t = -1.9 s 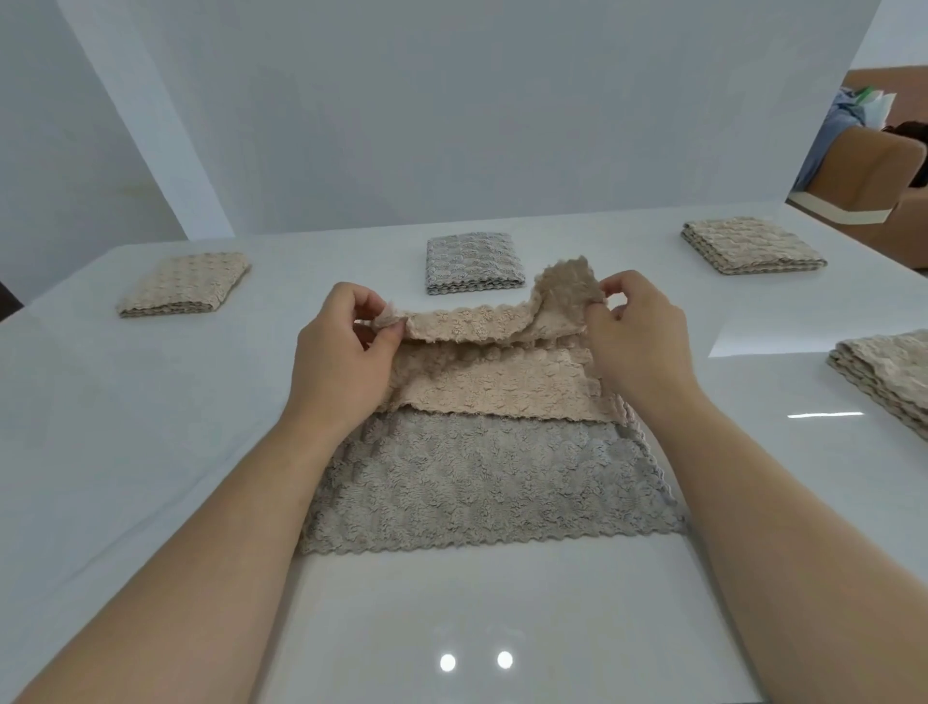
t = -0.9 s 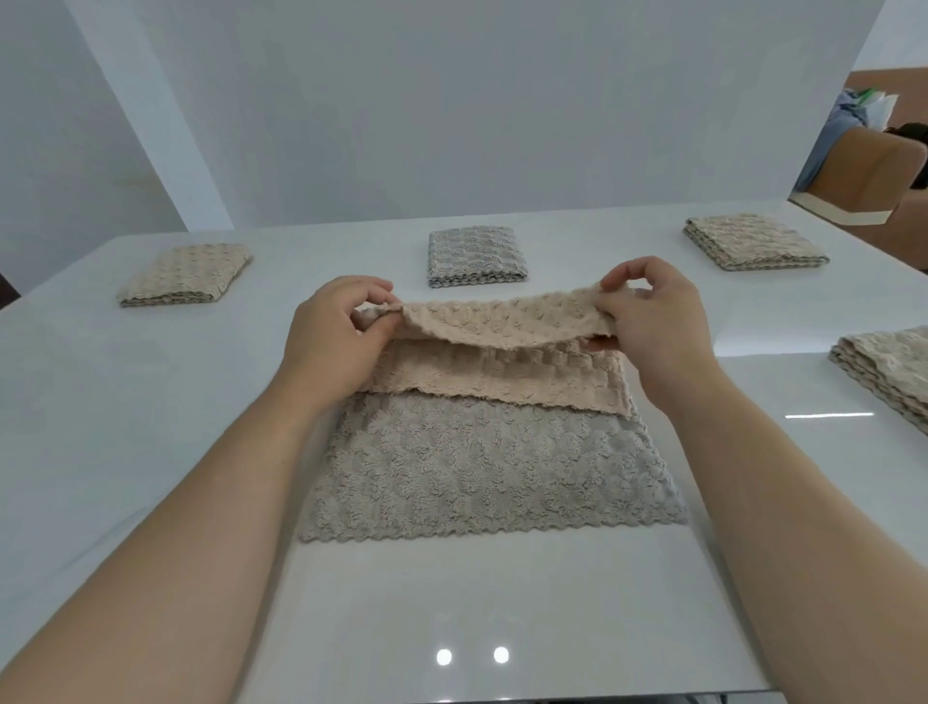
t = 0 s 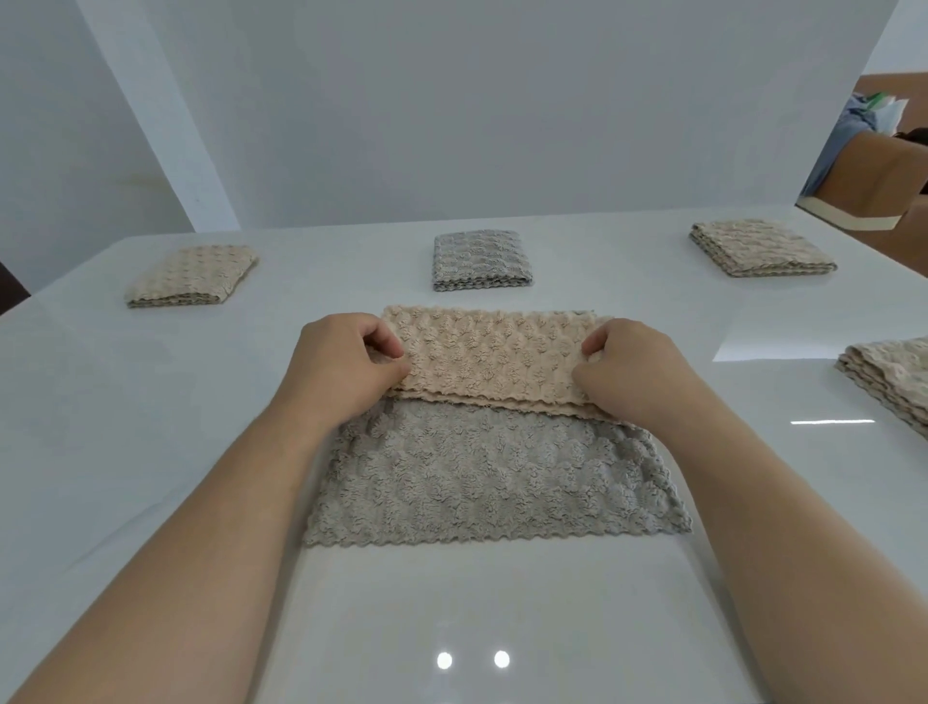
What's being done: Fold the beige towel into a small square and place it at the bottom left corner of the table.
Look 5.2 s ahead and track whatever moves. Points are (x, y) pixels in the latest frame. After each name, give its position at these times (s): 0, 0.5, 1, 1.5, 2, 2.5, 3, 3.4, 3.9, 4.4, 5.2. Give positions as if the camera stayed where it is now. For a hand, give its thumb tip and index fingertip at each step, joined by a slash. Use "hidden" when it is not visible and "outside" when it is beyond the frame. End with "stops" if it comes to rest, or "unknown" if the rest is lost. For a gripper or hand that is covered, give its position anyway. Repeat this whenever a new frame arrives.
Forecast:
beige textured towel: (493, 357) (494, 360) (494, 361) (497, 359) (500, 361) (494, 360) (495, 362) (495, 357) (476, 317) (426, 274) (454, 276)
left hand: (406, 367)/(400, 357) (401, 369)/(403, 359) (369, 378)/(388, 371) (485, 315)/(484, 280) (481, 337)/(465, 309) (410, 322)/(404, 317) (396, 316)/(401, 313) (392, 300)/(397, 293) (387, 218)/(366, 188) (384, 201)/(418, 186) (478, 171)/(466, 173)
right hand: (597, 373)/(600, 360) (591, 373)/(592, 362) (589, 389)/(608, 349) (516, 315)/(527, 277) (522, 339)/(549, 311) (575, 330)/(596, 320) (605, 330)/(601, 328) (614, 311)/(604, 314) (611, 267)/(589, 255) (549, 256)/(470, 260) (467, 188)/(480, 205)

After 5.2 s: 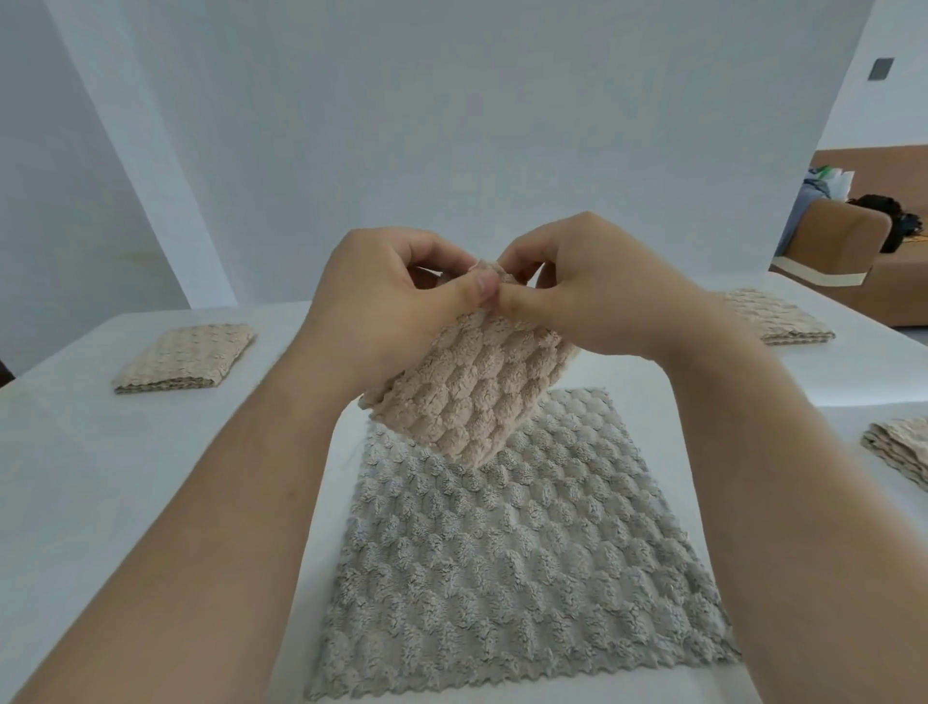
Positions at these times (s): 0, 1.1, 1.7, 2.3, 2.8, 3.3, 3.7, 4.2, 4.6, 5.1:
beige textured towel: (476, 375) (446, 358) (469, 369) (479, 351) (402, 319) (422, 309) (439, 303) (452, 307) (455, 303) (437, 297)
left hand: (501, 273)/(488, 274) (388, 261)/(370, 243) (472, 267)/(452, 234) (468, 290)/(457, 316) (376, 275)/(376, 289) (409, 268)/(410, 282) (427, 272)/(422, 282) (432, 278)/(435, 286) (433, 283)/(432, 290) (407, 270)/(408, 278)
right hand: (486, 286)/(499, 301) (490, 305)/(485, 277) (478, 326)/(485, 304) (497, 271)/(512, 235) (452, 370)/(478, 342) (480, 318)/(490, 308) (515, 320)/(509, 276) (529, 320)/(524, 304) (555, 315)/(525, 300) (536, 312)/(517, 292)

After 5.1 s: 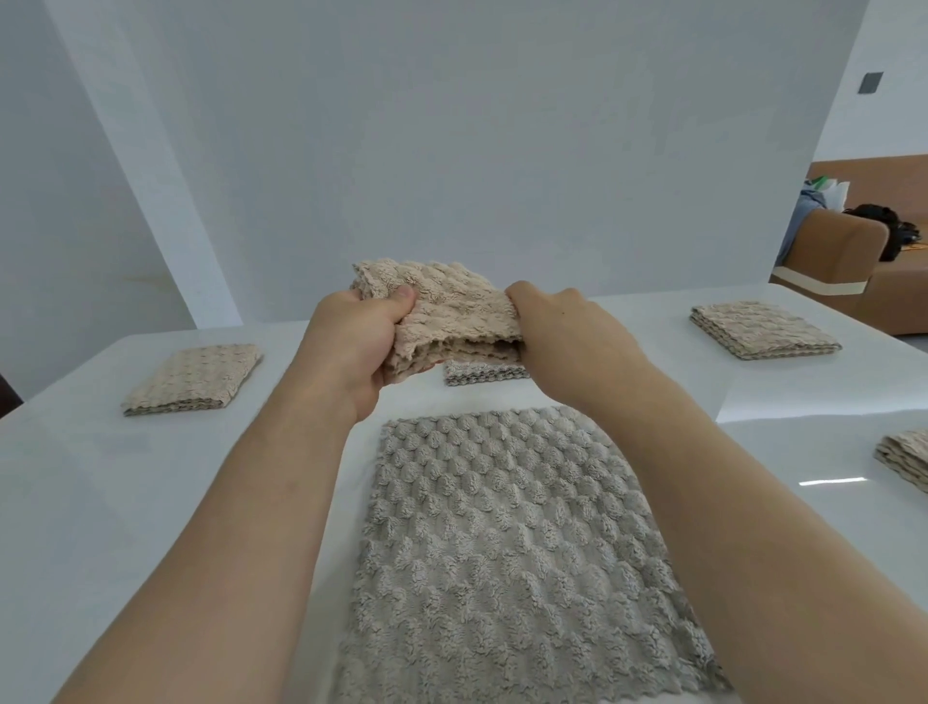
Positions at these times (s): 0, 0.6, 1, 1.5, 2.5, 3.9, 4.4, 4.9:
beige textured towel: (447, 316) (461, 332) (494, 344) (466, 355) (460, 361) outside (1, 595) (38, 597)
left hand: (417, 291)/(418, 299) (440, 283)/(442, 281) (471, 290)/(474, 294) (405, 282)/(404, 317) (411, 298)/(419, 325) outside outside (20, 551)/(49, 504)
right hand: (544, 331)/(525, 310) (513, 293)/(499, 343) (528, 261)/(516, 319) (504, 276)/(519, 313) (505, 292)/(513, 330) outside/(23, 592) (8, 575)/(93, 534) outside/(93, 512)

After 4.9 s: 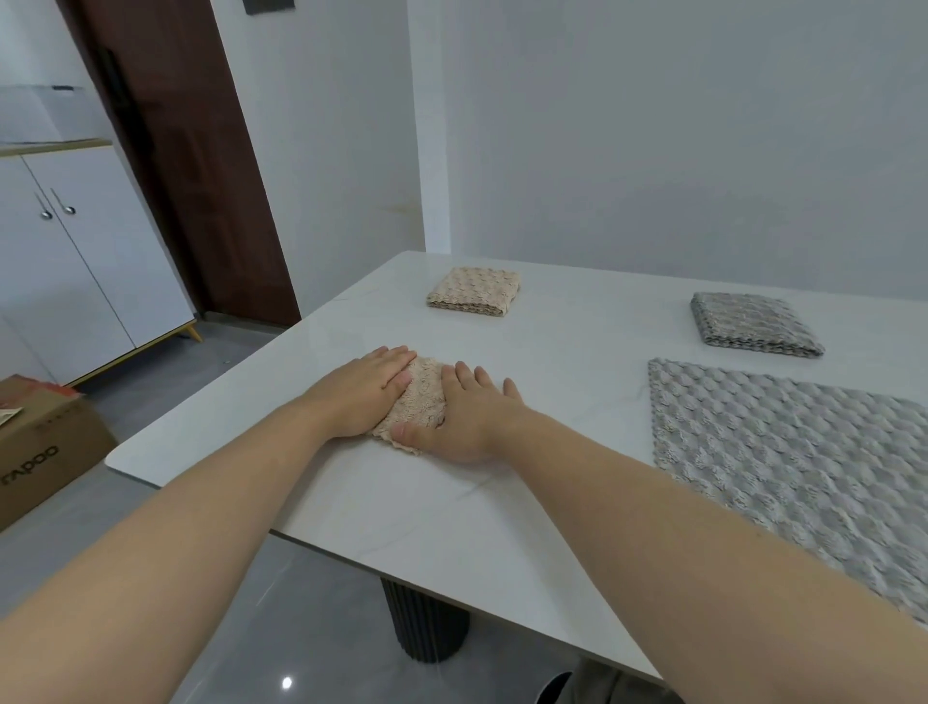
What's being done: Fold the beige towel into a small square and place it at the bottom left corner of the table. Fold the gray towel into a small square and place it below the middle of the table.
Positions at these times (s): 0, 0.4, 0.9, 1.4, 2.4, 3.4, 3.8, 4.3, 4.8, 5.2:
gray textured towel: (800, 464) (800, 464) (800, 464) (821, 491) (842, 485) (866, 442) (874, 427) (876, 437) (876, 437) (885, 437)
left hand: (407, 372)/(411, 349) (448, 335)/(449, 310) (697, 370)/(707, 350) (695, 369)/(685, 352) (725, 376)/(701, 377) (753, 357)/(746, 366) (783, 376)/(754, 380) (715, 406)/(739, 400) (727, 431)/(738, 421) (733, 444)/(736, 431)
right hand: (394, 426)/(447, 361) (480, 351)/(507, 317) (843, 379)/(825, 369) outside/(925, 389) outside outside outside outside outside outside

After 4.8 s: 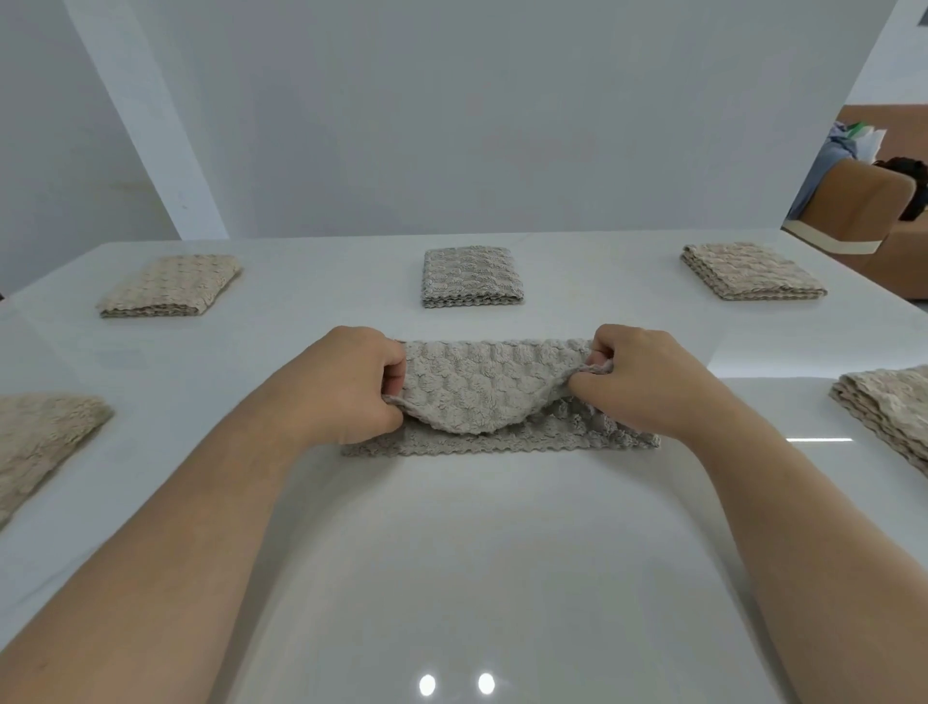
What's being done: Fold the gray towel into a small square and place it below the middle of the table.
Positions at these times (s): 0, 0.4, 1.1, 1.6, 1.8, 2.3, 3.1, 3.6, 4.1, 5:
gray textured towel: (493, 392) (495, 392) (508, 393) (507, 396) (507, 396) (507, 396) (496, 396) (491, 398) (495, 399) (505, 377)
left hand: (388, 412)/(391, 400) (392, 426)/(390, 412) (406, 444)/(414, 438) (403, 450)/(409, 446) (403, 451)/(410, 447) (454, 351)/(433, 367) (481, 379)/(471, 342) (422, 364)/(389, 339) (386, 353)/(388, 363) (397, 278)/(392, 261)
right hand: (580, 376)/(601, 376) (562, 336)/(615, 377) (616, 367)/(597, 362) (620, 378)/(599, 377) (609, 390)/(597, 384) (603, 368)/(605, 348) (497, 374)/(498, 339) (561, 355)/(594, 337) (605, 355)/(602, 356) (600, 353)/(604, 326)

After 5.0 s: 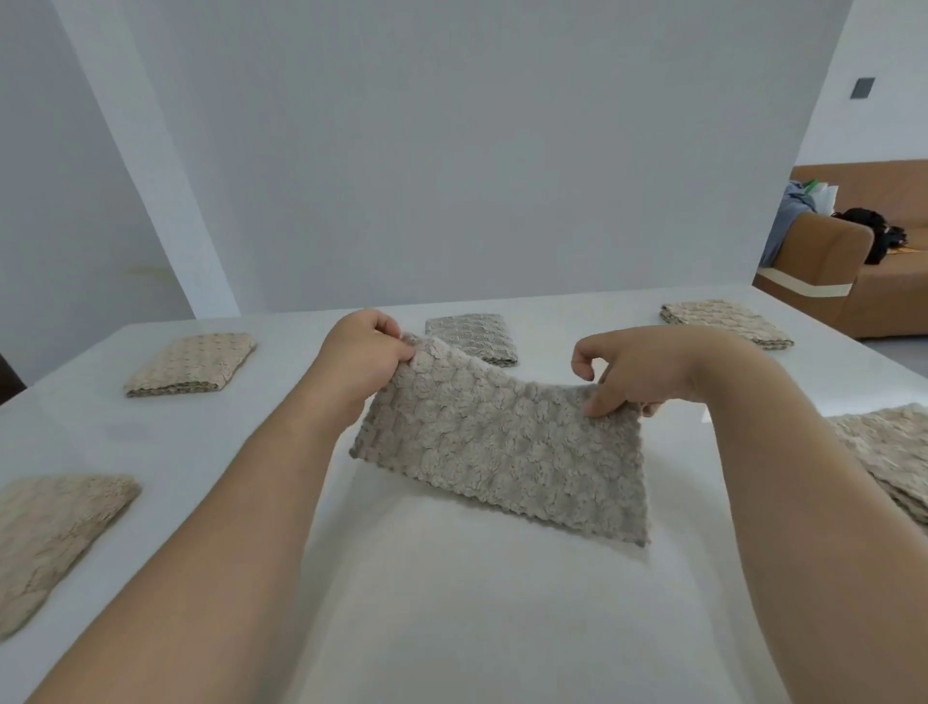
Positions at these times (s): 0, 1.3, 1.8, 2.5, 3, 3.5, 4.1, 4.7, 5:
gray textured towel: (505, 440) (471, 369) (469, 366) (438, 364) (472, 343) (482, 328) (461, 333) (434, 357) (413, 358)
left hand: (404, 354)/(400, 341) (504, 298)/(483, 285) (474, 281)/(465, 265) (404, 279)/(400, 252) (418, 285)/(423, 287) (427, 264)/(435, 287) (400, 272)/(407, 308) (388, 309)/(393, 331) (372, 316)/(380, 328)
right hand: (589, 414)/(590, 389) (510, 316)/(510, 331) (495, 319)/(513, 332) (472, 330)/(521, 356) (495, 289)/(518, 282) (516, 262)/(520, 264) (489, 260)/(502, 256) (471, 297)/(487, 311) (446, 392)/(455, 333)

